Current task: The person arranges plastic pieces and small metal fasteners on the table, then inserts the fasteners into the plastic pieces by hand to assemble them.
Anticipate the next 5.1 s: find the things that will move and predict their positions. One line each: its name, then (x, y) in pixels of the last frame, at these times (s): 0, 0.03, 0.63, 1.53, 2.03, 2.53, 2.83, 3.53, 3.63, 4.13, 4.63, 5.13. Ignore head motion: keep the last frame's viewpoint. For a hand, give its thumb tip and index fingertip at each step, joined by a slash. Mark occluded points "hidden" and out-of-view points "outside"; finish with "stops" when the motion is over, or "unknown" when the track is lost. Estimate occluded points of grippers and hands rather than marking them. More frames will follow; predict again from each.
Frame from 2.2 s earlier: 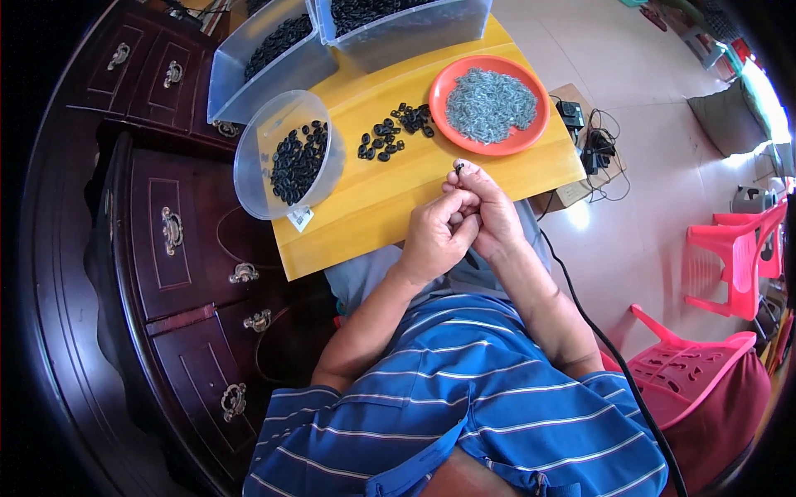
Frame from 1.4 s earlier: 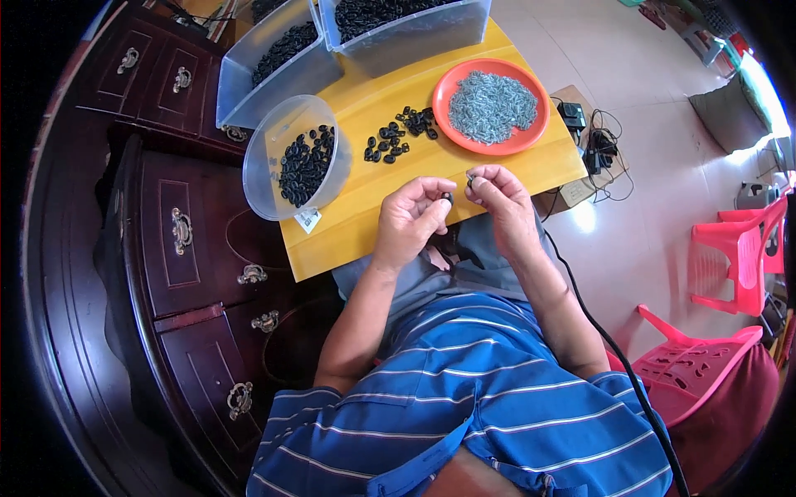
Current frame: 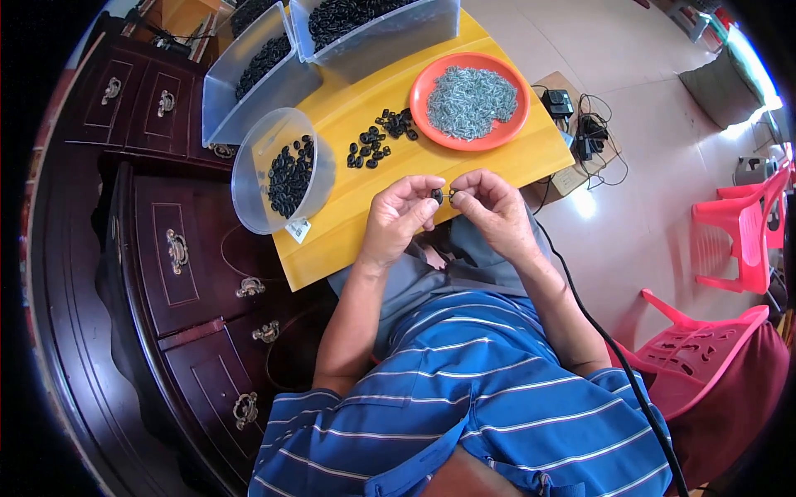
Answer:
black oval plastic shell: (437, 196) (437, 196) (445, 195) (449, 196) (454, 191) (454, 193) (450, 193) (445, 182) (444, 182) (421, 184) hidden hidden
left hand: (434, 204)/(440, 183) (435, 204)/(441, 183) (442, 203)/(448, 183) (447, 203)/(456, 184) (461, 208)/(459, 164) (456, 201)/(457, 178) (457, 203)/(457, 182) (444, 190)/(446, 171) (441, 187)/(445, 172) (424, 191)/(425, 182) (328, 114)/(327, 102) (411, 151)/(409, 134)
right hand: (456, 198)/(454, 189) (456, 198)/(454, 189) (458, 198)/(456, 190) (462, 197)/(457, 189) (461, 189)/(453, 189) (467, 186)/(462, 190) (465, 188)/(461, 192) (457, 179)/(454, 184) (456, 180)/(453, 185) (441, 191)/(436, 198) stops

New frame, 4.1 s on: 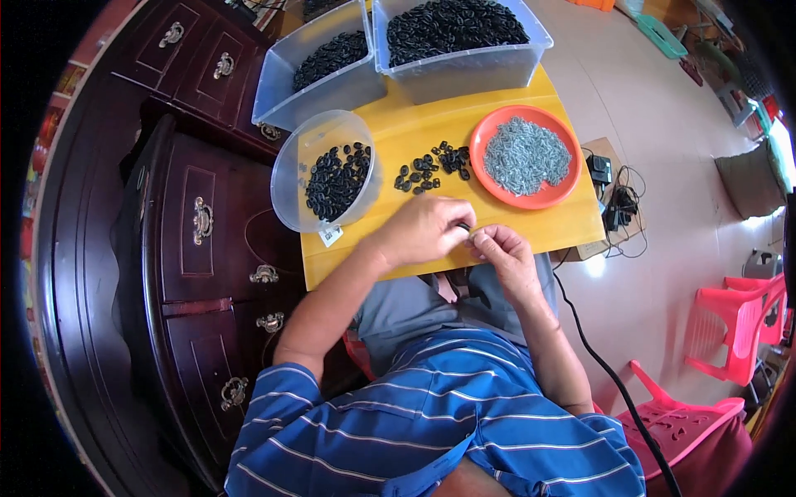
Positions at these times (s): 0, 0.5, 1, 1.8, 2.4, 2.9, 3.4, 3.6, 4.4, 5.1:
small black plastic insert: hidden hidden hidden hidden (439, 183) (446, 210) (455, 240) (458, 253) (530, 223) (533, 224)
left hand: (465, 233)/(468, 225) (392, 132)/(393, 120) (458, 188)/(460, 171) (451, 183)/(445, 179) (444, 191)/(438, 181) (446, 244)/(446, 235) (448, 274)/(449, 265) (453, 260)/(455, 245) (512, 211)/(516, 193) (515, 207)/(510, 205)
right hand: (479, 236)/(473, 241) (483, 233)/(476, 238) (481, 234)/(475, 239) (481, 230)/(474, 237) (480, 231)/(474, 236) (484, 231)/(476, 235) (480, 235)/(474, 238) (478, 240)/(470, 247) (536, 225)/(528, 218) (541, 225)/(533, 219)

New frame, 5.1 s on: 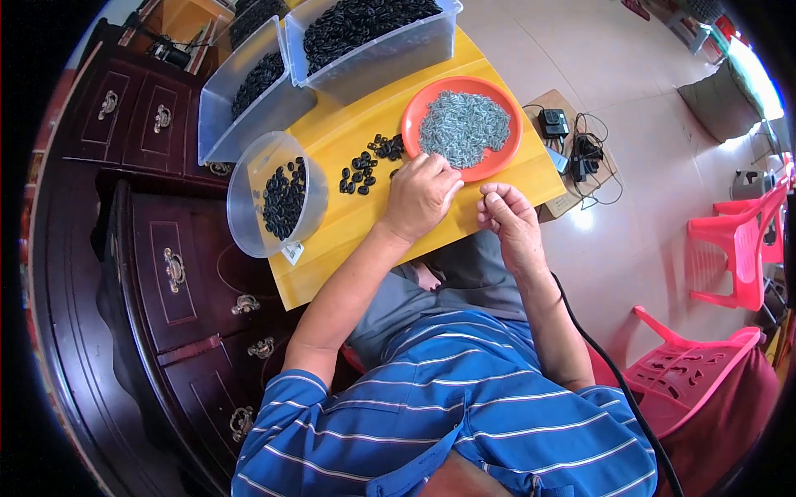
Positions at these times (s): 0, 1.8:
left hand: (460, 183)/(454, 182) (423, 231)/(421, 230)
right hand: (492, 195)/(483, 190) (436, 234)/(438, 236)

